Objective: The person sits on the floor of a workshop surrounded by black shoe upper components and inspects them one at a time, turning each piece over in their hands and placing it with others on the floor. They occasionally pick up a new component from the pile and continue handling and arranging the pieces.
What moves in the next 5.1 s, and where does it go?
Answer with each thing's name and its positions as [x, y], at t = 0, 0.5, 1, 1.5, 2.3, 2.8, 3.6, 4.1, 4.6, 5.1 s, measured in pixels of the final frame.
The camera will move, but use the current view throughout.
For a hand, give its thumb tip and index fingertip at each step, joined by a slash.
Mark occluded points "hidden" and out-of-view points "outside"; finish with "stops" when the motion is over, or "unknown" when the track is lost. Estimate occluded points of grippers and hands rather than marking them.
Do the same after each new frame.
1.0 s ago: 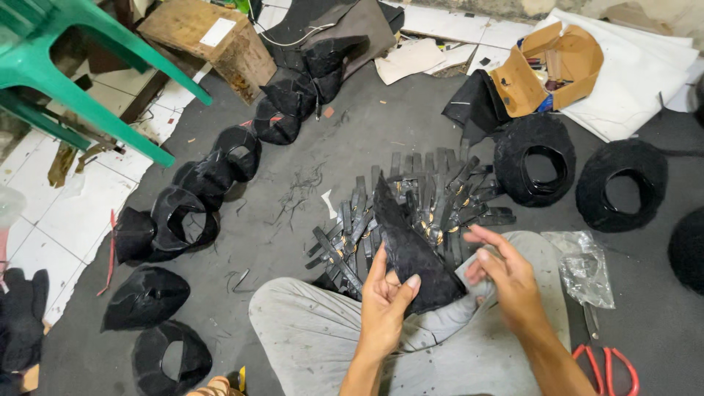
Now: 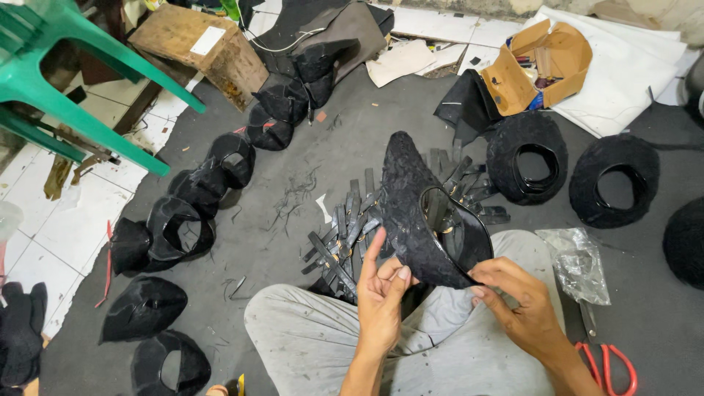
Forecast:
black lace shoe upper: [429, 220] [430, 219] [444, 244] [455, 257] [462, 266] [462, 261] [676, 165] hidden hidden hidden
stack of black lace shoe uppers: [614, 181] [614, 181] [614, 181] [614, 181] [614, 181] [614, 181] [614, 181] [635, 173] [524, 194] [437, 226]
left hand: [408, 269]/[384, 230] [411, 275]/[389, 241] [394, 258]/[397, 251] [404, 260]/[404, 255] [415, 270]/[411, 269] [414, 270]/[412, 269] [320, 249]/[320, 238] [326, 254]/[326, 244] [448, 265]/[444, 225] [415, 252]/[429, 229]
right hand: [477, 291]/[477, 279] [480, 290]/[479, 279] [518, 280]/[523, 277] [527, 277]/[530, 288] [536, 266]/[529, 275] [539, 266]/[540, 275] [683, 197]/[688, 202] [592, 192]/[615, 178] [558, 274]/[557, 239] [500, 285]/[492, 266]

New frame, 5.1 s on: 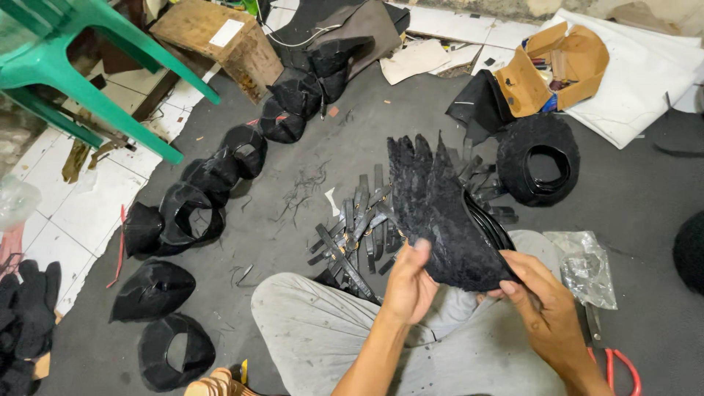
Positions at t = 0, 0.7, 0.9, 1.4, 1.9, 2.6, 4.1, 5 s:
stack of black lace shoe uppers: [445, 218] [449, 228] [452, 230] [453, 230] [452, 224] [450, 224] [365, 222] [422, 233]
left hand: [422, 243]/[437, 222] [444, 254]/[436, 222] [446, 257]/[437, 224] [437, 257]/[438, 222] [436, 255]/[431, 223] [437, 257]/[433, 227] [340, 231]/[353, 204] [405, 248]/[406, 225]
right hand: [507, 281]/[499, 261] [515, 285]/[508, 274] [518, 284]/[508, 275] [523, 281]/[510, 271] [518, 291]/[512, 281] [511, 300]/[510, 283] [569, 283]/[558, 282] [483, 296]/[481, 284]

